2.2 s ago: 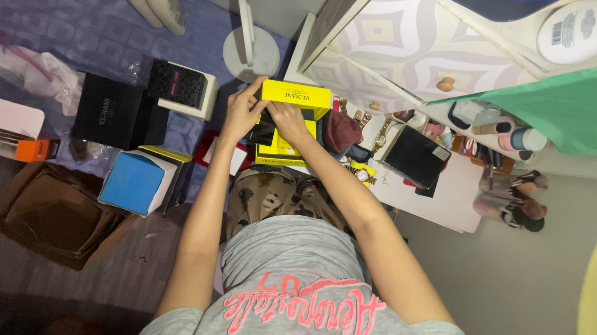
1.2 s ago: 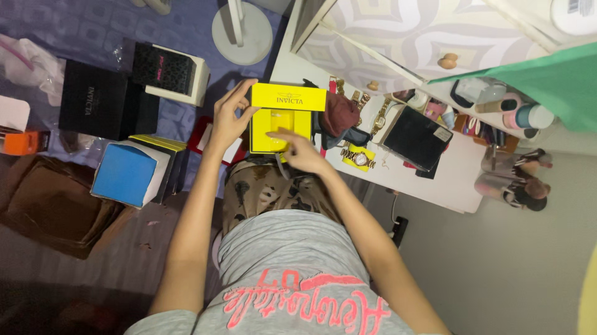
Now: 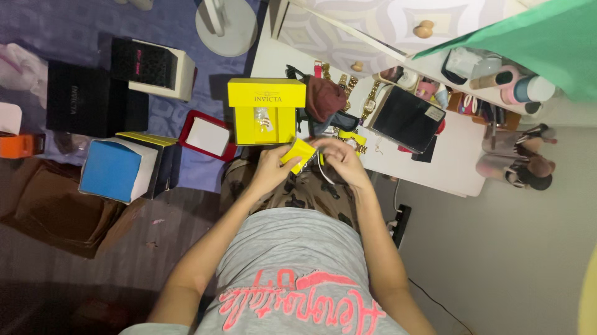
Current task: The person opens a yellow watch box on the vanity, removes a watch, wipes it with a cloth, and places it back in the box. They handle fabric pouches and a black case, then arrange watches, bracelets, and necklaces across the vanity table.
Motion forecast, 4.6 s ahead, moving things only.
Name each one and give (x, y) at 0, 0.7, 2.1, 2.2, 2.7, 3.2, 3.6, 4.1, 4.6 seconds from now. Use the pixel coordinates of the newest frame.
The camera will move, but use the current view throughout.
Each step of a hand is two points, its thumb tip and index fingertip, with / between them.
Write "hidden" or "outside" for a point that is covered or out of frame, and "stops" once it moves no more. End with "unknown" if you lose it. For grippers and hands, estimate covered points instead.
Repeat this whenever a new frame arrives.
plastic sleeve with yellow card: (303, 156) (345, 121) (417, 119) stops
wrapped watch links with white tag: (264, 122) (264, 122) (264, 122) (264, 122) (264, 122) (264, 122) (264, 122) (271, 122) (278, 122)
left hand: (298, 160)/(295, 149) (333, 126)/(332, 119) (373, 146)/(373, 134) (339, 150)/(338, 145) (257, 142)/(257, 138) (258, 140)/(253, 127) (240, 131)/(240, 130) (238, 131)/(235, 130) (235, 134)/(233, 130)
right hand: (327, 160)/(316, 146) (373, 110)/(370, 104) (393, 137)/(392, 130) (355, 139)/(352, 130) (266, 125)/(261, 113) (276, 138)/(270, 134) (277, 120)/(274, 115) (264, 120)/(260, 113) (287, 113)/(283, 109)

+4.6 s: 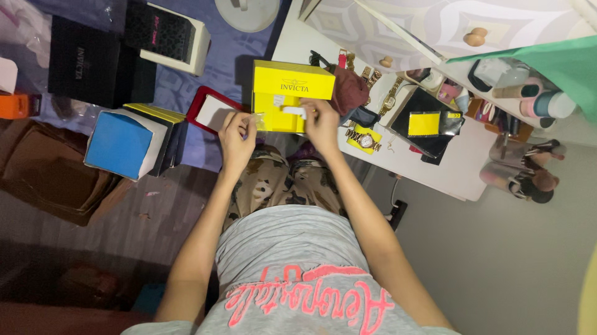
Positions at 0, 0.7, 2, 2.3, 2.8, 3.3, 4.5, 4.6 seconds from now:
wrapped watch links with white tag: (295, 112) (305, 129) (288, 143) (288, 135) (269, 132) (273, 129) (292, 138) (294, 138)
left hand: (253, 121)/(251, 117) (297, 126)/(298, 123) (283, 143)/(277, 133) (275, 135)/(277, 127) (260, 128)/(260, 121) (260, 125)/(263, 122) (284, 135)/(286, 132) (285, 134)/(287, 134)
right hand: (307, 105)/(304, 100) (316, 123)/(312, 119) (303, 141)/(291, 139) (281, 136)/(283, 130) (289, 107)/(280, 98) (290, 115)/(290, 103) (296, 151)/(299, 145) (295, 151)/(299, 146)

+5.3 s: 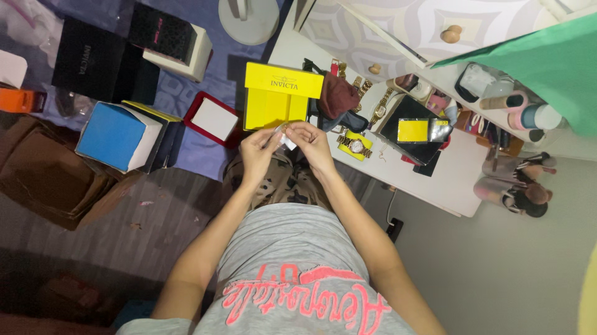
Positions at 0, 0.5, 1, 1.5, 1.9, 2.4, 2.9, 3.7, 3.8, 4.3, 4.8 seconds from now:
yellow Invicta watch box: (280, 96) (280, 96) (275, 81) (277, 78) (276, 78) (275, 83) (276, 78) (275, 76) (273, 77) (273, 77) (273, 83)
maroon and gray cloth: (339, 98) (339, 98) (339, 98) (339, 98) (339, 98) (339, 98) (339, 98) (339, 98) (339, 98) (339, 98) (323, 90)
wrapped watch links with white tag: (286, 138) (249, 104) (249, 70) (248, 66) (245, 66) (246, 71) (248, 65) (247, 59) (246, 59) (244, 61) (245, 72)
left hand: (280, 134)/(280, 128) (245, 97)/(255, 88) (246, 62)/(257, 52) (248, 58)/(254, 46) (248, 58)/(256, 45) (246, 64)/(254, 50) (250, 54)/(256, 42) (250, 47)/(257, 36) (250, 49)/(257, 36) (250, 48)/(258, 35) (245, 62)/(250, 51)
right hand: (289, 133)/(288, 129) (307, 107)/(310, 103) (297, 78)/(296, 72) (296, 65)/(291, 49) (290, 69)/(288, 47) (296, 73)/(296, 55) (295, 62)/(289, 54) (295, 58)/(292, 37) (293, 56)/(291, 42) (292, 60)/(291, 42) (313, 85)/(328, 66)

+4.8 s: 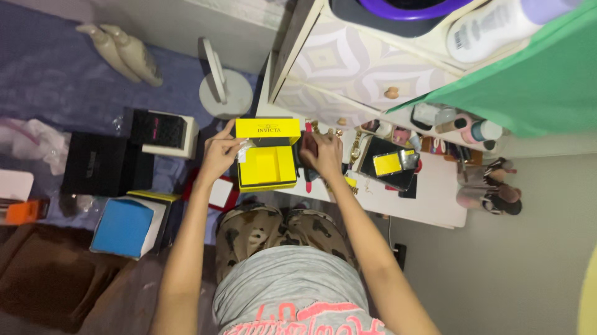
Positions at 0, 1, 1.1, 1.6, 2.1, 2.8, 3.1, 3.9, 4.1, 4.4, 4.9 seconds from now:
maroon and gray cloth: (312, 152) (274, 169) (269, 171) (271, 171) (266, 167) (270, 166) (271, 165) (270, 169) stops
wrapped watch links with white tag: (243, 152) (245, 163) (246, 161) (246, 162) (245, 163) (247, 161) (248, 159) (246, 163) stops
left hand: (242, 143)/(246, 134) (242, 157)/(244, 148) (243, 157)/(245, 147) (244, 155)/(243, 149) (244, 157)/(244, 149) (245, 156)/(244, 150) (245, 155)/(245, 147) (242, 157)/(244, 148) (243, 157)/(244, 148) (242, 161)/(243, 151) (242, 158)/(241, 152)
right hand: (303, 149)/(312, 132) (243, 178)/(262, 163) (253, 181)/(261, 173) (279, 186)/(263, 169) (256, 164)/(256, 144) (258, 166)/(262, 148) (258, 174)/(262, 161) (260, 171)/(255, 164) (287, 172)/(283, 166) (271, 185)/(271, 165) (277, 188)/(276, 172)

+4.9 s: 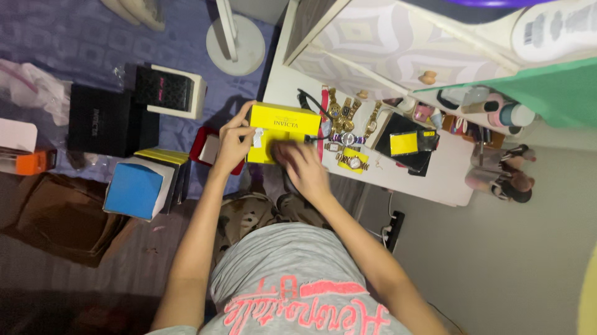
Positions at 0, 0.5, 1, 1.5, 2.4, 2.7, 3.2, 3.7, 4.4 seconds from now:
yellow Invicta watch box: (281, 132) (279, 133) (280, 135) (280, 135) (305, 146) (324, 139) (337, 129) (339, 124) (339, 115)
maroon and gray cloth: (287, 153) (296, 152) (344, 121) (357, 127) stops
wrapped watch links with white tag: (258, 138) (256, 140) (255, 164) (316, 171) (353, 162) hidden hidden hidden hidden
left hand: (254, 131)/(254, 125) (254, 133)/(254, 124) (249, 160)/(246, 144) (297, 162)/(290, 143) (269, 141)/(279, 130) (287, 130)/(301, 121) (303, 120)/(320, 113) (308, 109)/(326, 96) (316, 99)/(331, 94)
right hand: (289, 165)/(288, 149) (288, 157)/(291, 156) (340, 143)/(340, 132) (318, 165)/(316, 160) (353, 150)/(348, 145) (350, 142)/(332, 136) (359, 127)/(341, 119) (378, 130)/(370, 119) (373, 131)/(361, 121)

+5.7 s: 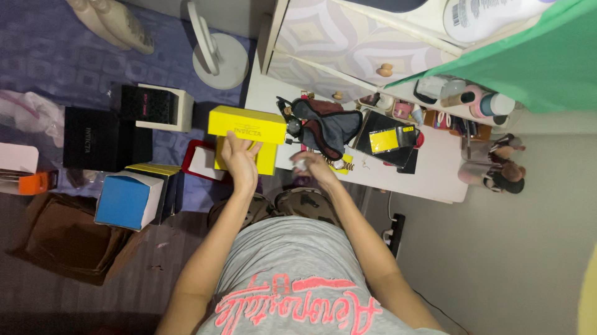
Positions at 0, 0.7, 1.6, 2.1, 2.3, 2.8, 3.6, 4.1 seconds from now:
left hand: (229, 132)/(241, 122) (235, 133)/(243, 120) (238, 160)/(236, 152) (236, 156)/(238, 153) (219, 156)/(223, 149) (235, 139)/(218, 110) (238, 105)/(230, 91) (237, 106)/(230, 89)
right hand: (300, 156)/(288, 151) (291, 130)/(295, 129) (276, 104)/(284, 106) (284, 102)/(286, 102) (297, 123)/(297, 120) (276, 145)/(277, 142) (230, 112)/(227, 107) (226, 109)/(223, 103)

